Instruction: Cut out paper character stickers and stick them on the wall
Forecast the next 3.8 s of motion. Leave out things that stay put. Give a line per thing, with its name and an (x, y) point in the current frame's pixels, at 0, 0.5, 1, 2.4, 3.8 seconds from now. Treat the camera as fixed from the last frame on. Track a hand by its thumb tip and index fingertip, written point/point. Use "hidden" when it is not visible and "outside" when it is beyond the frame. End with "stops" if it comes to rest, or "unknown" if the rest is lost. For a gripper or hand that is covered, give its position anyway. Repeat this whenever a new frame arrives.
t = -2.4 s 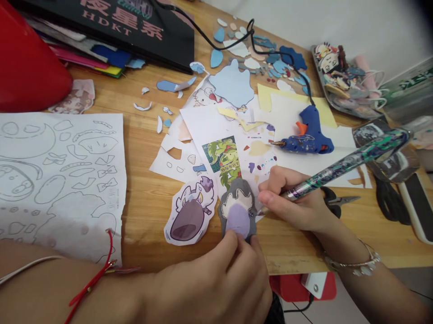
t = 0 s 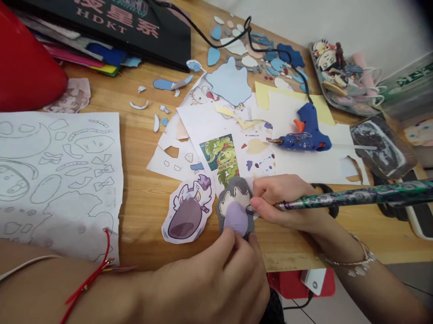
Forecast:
green and silver patterned pen: (349, 197) (347, 197) (346, 197) (345, 194) (369, 143)
left hand: (252, 296)/(261, 264) (253, 295)/(260, 264) (253, 293)/(260, 263) (256, 295)/(261, 261) (248, 314)/(260, 270)
right hand: (248, 198)/(275, 216) (249, 198)/(276, 216) (248, 198)/(272, 217) (250, 196)/(272, 217) (302, 151)/(311, 171)

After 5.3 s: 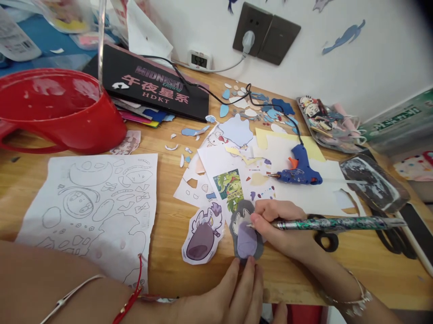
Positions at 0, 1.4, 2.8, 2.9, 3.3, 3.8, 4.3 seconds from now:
green and silver patterned pen: (332, 224) hidden (300, 197) (297, 198) (303, 202) stops
left hand: outside/(283, 303) (260, 317)/(284, 291) (263, 295)/(269, 271) (263, 297)/(271, 273) (262, 297)/(271, 273) stops

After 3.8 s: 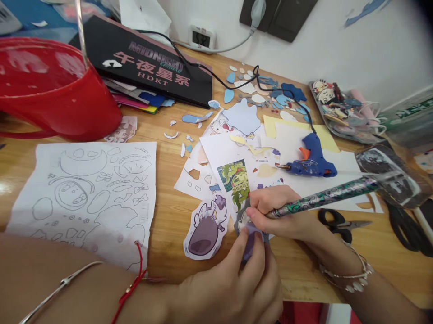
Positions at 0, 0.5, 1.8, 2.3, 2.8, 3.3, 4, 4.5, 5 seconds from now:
green and silver patterned pen: (321, 198) (322, 199) (327, 204) (326, 205) (327, 208) (326, 207) (323, 189) (322, 190) (326, 190)
left hand: (267, 295)/(278, 268) (266, 297)/(277, 269) (267, 299)/(277, 268) (267, 299)/(277, 267) (270, 303)/(278, 270) (268, 300)/(277, 268) (270, 301)/(278, 269) stops
right hand: (248, 209)/(278, 222) (247, 208)/(276, 222) (248, 204)/(274, 222) (247, 203)/(273, 222) (247, 206)/(271, 225) (245, 211)/(271, 226) (244, 211)/(268, 220) stops

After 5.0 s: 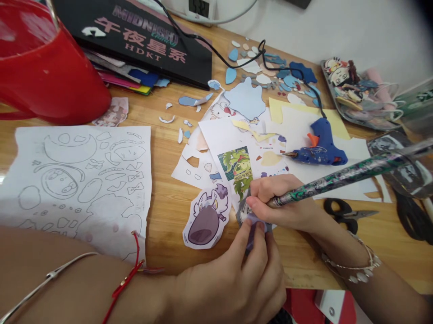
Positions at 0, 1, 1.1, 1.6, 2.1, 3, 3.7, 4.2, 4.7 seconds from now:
green and silver patterned pen: (342, 177) (341, 188) (341, 188) (339, 180) (363, 187) stops
right hand: (248, 201)/(274, 213) (249, 196)/(276, 209) (249, 195)/(275, 208) (248, 198)/(275, 209) (263, 196)/(293, 210) (259, 200)/(286, 212) (260, 198)/(287, 211) (261, 195)/(289, 209) (262, 195)/(288, 206)

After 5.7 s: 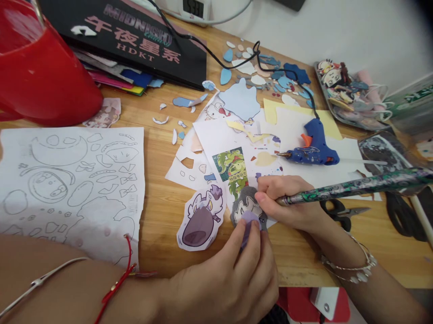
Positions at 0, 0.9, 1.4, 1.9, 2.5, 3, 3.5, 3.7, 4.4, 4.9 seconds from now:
green and silver patterned pen: (348, 189) (345, 185) (343, 183) (342, 182) (339, 187) (341, 165) (330, 192) (329, 190) (327, 196) (323, 193)
left hand: (270, 294)/(277, 258) (270, 294)/(277, 259) (269, 294)/(277, 259) (268, 290)/(276, 258) (268, 291)/(276, 258) (268, 292)/(277, 259) (264, 291)/(275, 258) stops
right hand: (256, 195)/(283, 207) (255, 200)/(280, 211) (254, 201)/(281, 212) (255, 202)/(282, 212) (253, 200)/(281, 211) (271, 182)/(291, 194) (249, 195)/(275, 215) (249, 195)/(277, 213) (246, 195)/(271, 214) (244, 198)/(270, 214)

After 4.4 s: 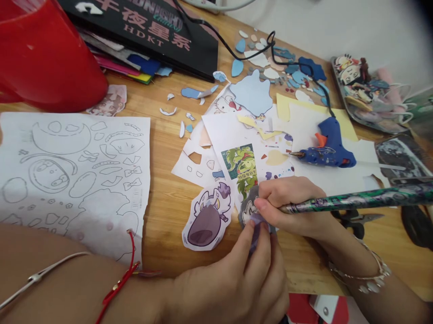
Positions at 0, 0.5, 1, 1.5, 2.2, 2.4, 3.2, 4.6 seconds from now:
green and silver patterned pen: (352, 201) (349, 198) (346, 197) (343, 198) (342, 201) (343, 201) (369, 195) (371, 199)
right hand: (257, 195)/(284, 217) (255, 198)/(283, 216) (256, 197)/(281, 216) (255, 199)/(281, 217) (254, 198)/(279, 216) (253, 200)/(280, 218) (267, 198)/(297, 213) (266, 198)/(296, 216)

